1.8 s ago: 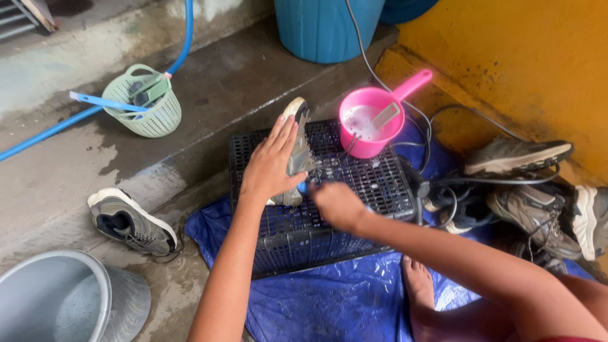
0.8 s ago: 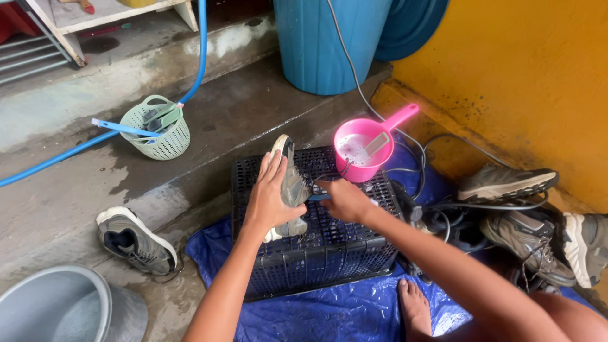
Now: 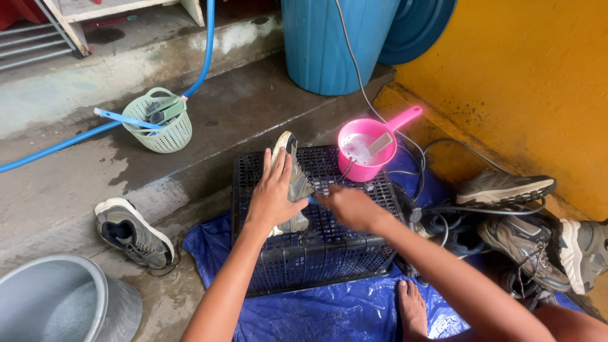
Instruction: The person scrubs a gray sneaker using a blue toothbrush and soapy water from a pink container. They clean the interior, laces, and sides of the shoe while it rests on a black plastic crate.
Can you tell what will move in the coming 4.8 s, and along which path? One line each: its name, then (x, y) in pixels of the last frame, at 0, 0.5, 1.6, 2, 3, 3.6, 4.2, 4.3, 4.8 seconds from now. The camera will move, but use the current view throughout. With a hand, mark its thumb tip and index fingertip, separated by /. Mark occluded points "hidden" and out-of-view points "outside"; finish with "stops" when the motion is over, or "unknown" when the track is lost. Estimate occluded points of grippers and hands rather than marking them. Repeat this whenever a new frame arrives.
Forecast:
blue scrubbing toothbrush: (316, 200) (316, 193) (322, 199) (313, 214) hidden (316, 196) (312, 203) (312, 204) hidden
left hand: (305, 203)/(288, 158) (307, 196)/(287, 155) stops
right hand: (331, 211)/(324, 212) (313, 201)/(317, 202) (337, 215)/(327, 203) (332, 238)/(323, 219) (321, 211)/(315, 198) (319, 209)/(314, 198) (325, 218)/(316, 202) (330, 227)/(318, 205) (328, 211)/(315, 189)

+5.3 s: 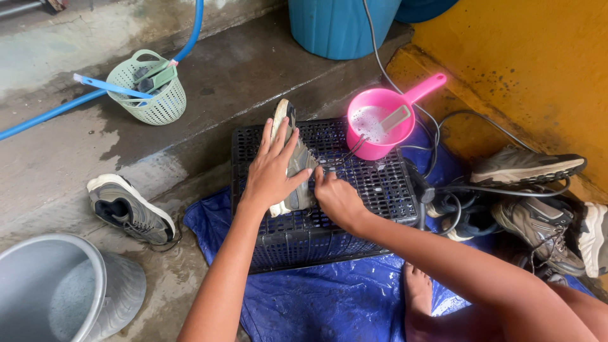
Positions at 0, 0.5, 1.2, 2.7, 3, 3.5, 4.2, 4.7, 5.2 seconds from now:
blue scrubbing toothbrush: hidden hidden (326, 169) (311, 199) (317, 198) (313, 200) (308, 196) (323, 190) (320, 201)
left hand: (310, 172)/(298, 132) (311, 171)/(298, 132) (309, 181)/(302, 138) (293, 186)/(296, 141) (294, 186)/(297, 141) (293, 186)/(295, 141) (293, 185)/(295, 140) (297, 174)/(295, 138) (298, 164)/(297, 137)
right hand: (329, 188)/(322, 166) (333, 189)/(323, 168) (333, 175)/(335, 169) (317, 196)/(315, 208) (330, 191)/(325, 201) (322, 194)/(327, 211) (312, 191)/(326, 207) (328, 183)/(348, 199) (319, 198)/(332, 218)

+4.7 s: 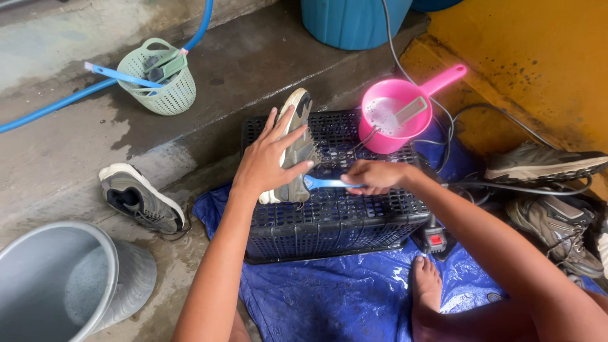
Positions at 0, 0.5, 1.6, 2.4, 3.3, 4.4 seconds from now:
gray sneaker with white sole: (295, 149) (297, 149) (298, 149) (301, 149) (304, 149) (316, 166)
blue scrubbing toothbrush: (334, 183) (331, 194) (321, 178) (325, 172) (324, 174) hidden
left hand: (309, 166)/(307, 129) (310, 156)/(309, 128) (312, 153)/(313, 135) (310, 151)/(312, 134) (316, 155)/(317, 135) (299, 176)/(307, 124)
right hand: (340, 176)/(360, 193) (330, 191)/(343, 212) (323, 167)/(320, 192) (325, 161)/(321, 179) (337, 193)/(334, 173) (399, 134)/(399, 132)

